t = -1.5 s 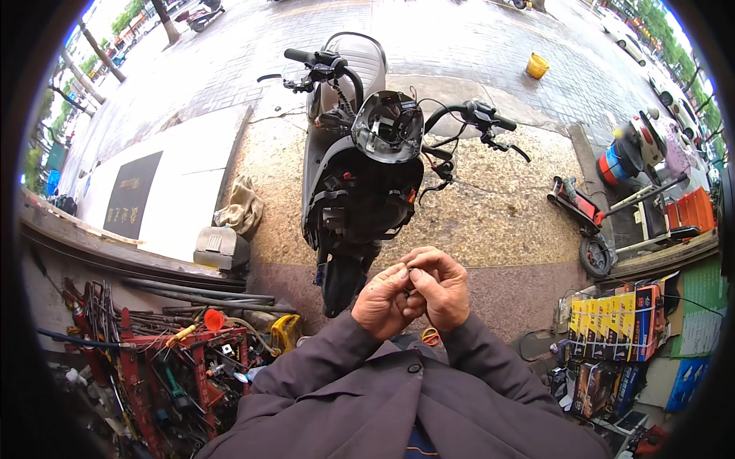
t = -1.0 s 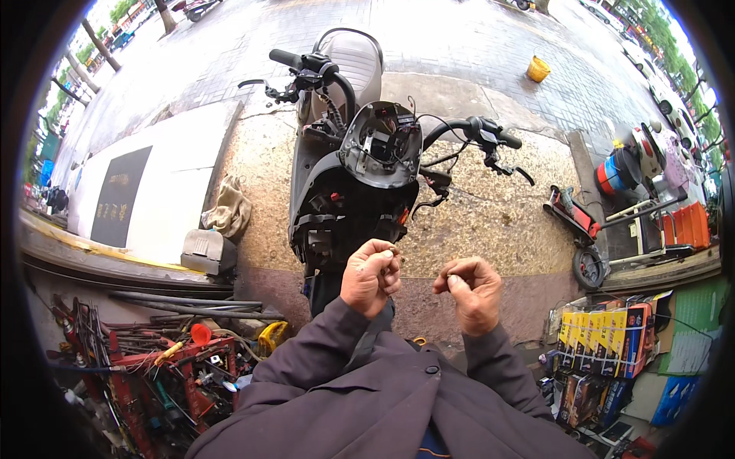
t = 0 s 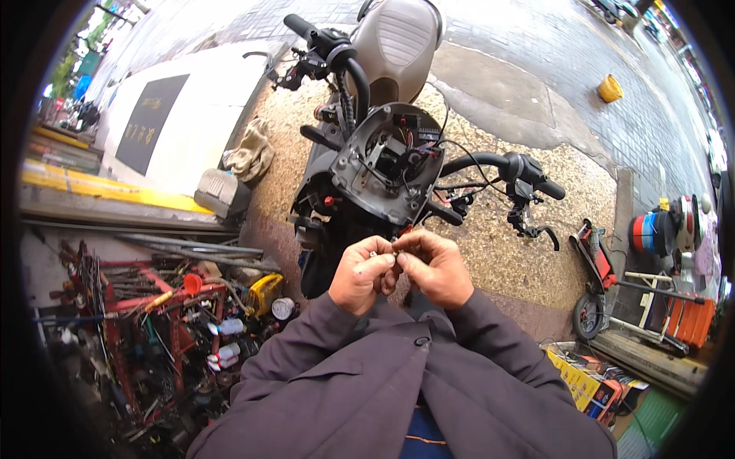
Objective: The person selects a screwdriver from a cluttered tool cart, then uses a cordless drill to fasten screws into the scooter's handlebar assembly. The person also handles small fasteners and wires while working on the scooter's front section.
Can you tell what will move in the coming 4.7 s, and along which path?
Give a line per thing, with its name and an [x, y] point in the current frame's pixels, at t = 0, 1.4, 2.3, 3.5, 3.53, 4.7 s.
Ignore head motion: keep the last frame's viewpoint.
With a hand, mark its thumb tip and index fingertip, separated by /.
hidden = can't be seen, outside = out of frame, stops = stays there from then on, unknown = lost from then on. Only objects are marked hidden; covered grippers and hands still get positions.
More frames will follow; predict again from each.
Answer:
left hand: [390, 255]/[393, 255] [351, 219]/[350, 216] [354, 204]/[355, 205] [386, 224]/[390, 223] [385, 228]/[388, 226] [391, 195]/[397, 201]
right hand: [399, 256]/[394, 246] [395, 273]/[392, 269] [411, 272]/[403, 268] [422, 259]/[419, 257] [422, 253]/[418, 249] [407, 188]/[409, 186]

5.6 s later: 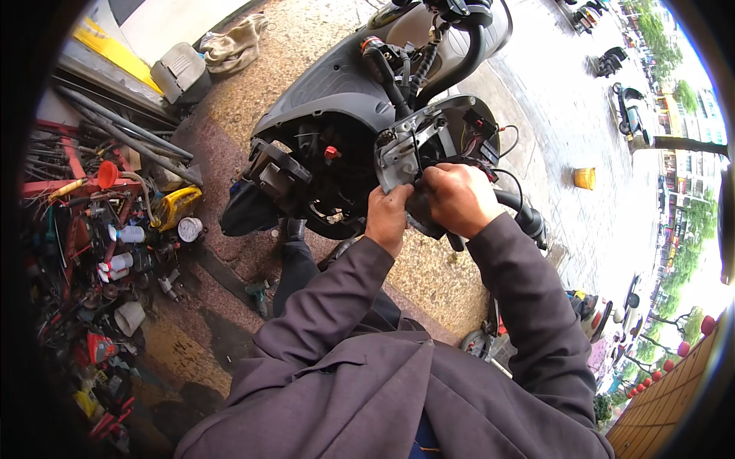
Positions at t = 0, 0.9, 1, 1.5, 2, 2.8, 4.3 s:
left hand: [408, 186]/[415, 186] [408, 192]/[405, 179] [408, 193]/[404, 178] [404, 196]/[399, 179] [402, 188]/[406, 184] [407, 191]/[412, 187] [406, 197]/[411, 188]
right hand: [428, 190]/[432, 187] [450, 199]/[451, 193] [449, 198]/[451, 193] [445, 198]/[448, 195] [434, 194]/[436, 194] [429, 195]/[429, 189] [428, 193]/[430, 190]

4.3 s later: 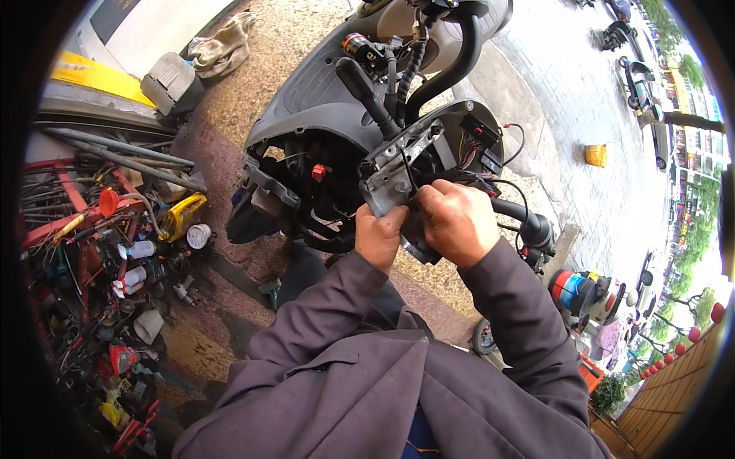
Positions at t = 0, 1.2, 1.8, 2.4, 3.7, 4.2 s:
small dark screw: hidden hidden hidden [522, 234] [458, 219] hidden
left hand: [403, 209]/[409, 198] [330, 207]/[363, 208] [365, 223]/[375, 213] [377, 183]/[379, 186] [373, 192]/[378, 180] [390, 191]/[398, 180]
right hand: [426, 208]/[427, 205] [425, 204]/[428, 199] [430, 200]/[434, 196] [528, 242]/[533, 239] [475, 223]/[475, 216] [432, 209]/[433, 206]

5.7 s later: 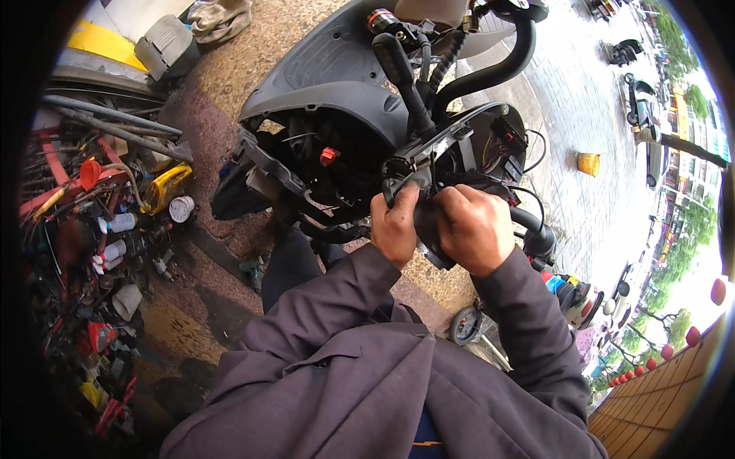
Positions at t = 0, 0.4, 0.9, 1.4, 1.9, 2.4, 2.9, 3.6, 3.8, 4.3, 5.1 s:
left hand: [411, 181]/[427, 190] [414, 189]/[422, 188] [348, 215]/[391, 230] [406, 219]/[433, 209] [398, 208]/[407, 202] [414, 291]/[422, 282] [326, 301]/[328, 301] [201, 342]/[201, 338] [179, 348]/[176, 347] [145, 370]/[143, 369] [175, 365]/[176, 360]
right hand: [445, 213]/[442, 206] [478, 218]/[480, 204] [395, 287]/[378, 278] [454, 256]/[451, 235] [491, 274]/[476, 242] [463, 282]/[420, 260] [357, 306]/[338, 280] [193, 319]/[192, 306] [155, 340]/[157, 328] [117, 333]/[124, 323] [154, 310]/[158, 305]

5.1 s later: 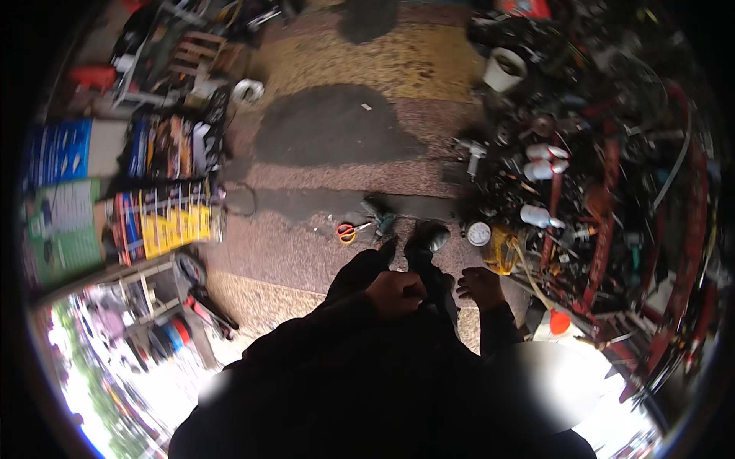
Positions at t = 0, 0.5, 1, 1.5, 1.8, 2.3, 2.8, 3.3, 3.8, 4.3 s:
green cordless drill: [379, 218] [379, 218] [379, 218] [381, 222] [378, 227] [260, 333] [241, 435] outside outside outside
left hand: [418, 301]/[420, 296] [333, 286]/[337, 282] [357, 265]/[358, 265] [337, 267]/[336, 267] [340, 266]/[341, 265] [320, 387]/[319, 385] [362, 430]/[359, 432] [363, 438]/[366, 443] [357, 438]/[358, 443] [358, 441]/[358, 445]
right hand: [465, 273]/[461, 273] [391, 250]/[397, 247] [373, 216]/[370, 212] [378, 212]/[374, 215] [379, 216]/[373, 218] [260, 324]/[264, 323] [240, 422]/[243, 429] outside outside outside

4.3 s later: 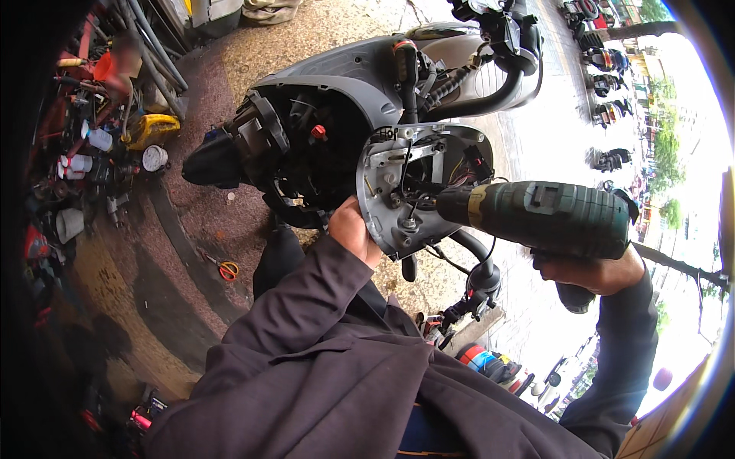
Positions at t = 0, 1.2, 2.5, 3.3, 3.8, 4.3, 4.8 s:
green cordless drill: [537, 217] [530, 242] [519, 250] [481, 261] [513, 260] stops
left hand: [372, 198]/[388, 191] [375, 200]/[380, 194] [397, 207]/[405, 198] [373, 194]/[392, 184] [358, 187]/[386, 181] [387, 199]/[395, 198] [389, 213]/[394, 205]
right hand: [545, 277]/[532, 235] [536, 273]/[522, 236] [531, 288]/[519, 247] [511, 290]/[515, 257] [527, 291]/[527, 256] [531, 283]/[534, 246] [531, 283]/[535, 246]

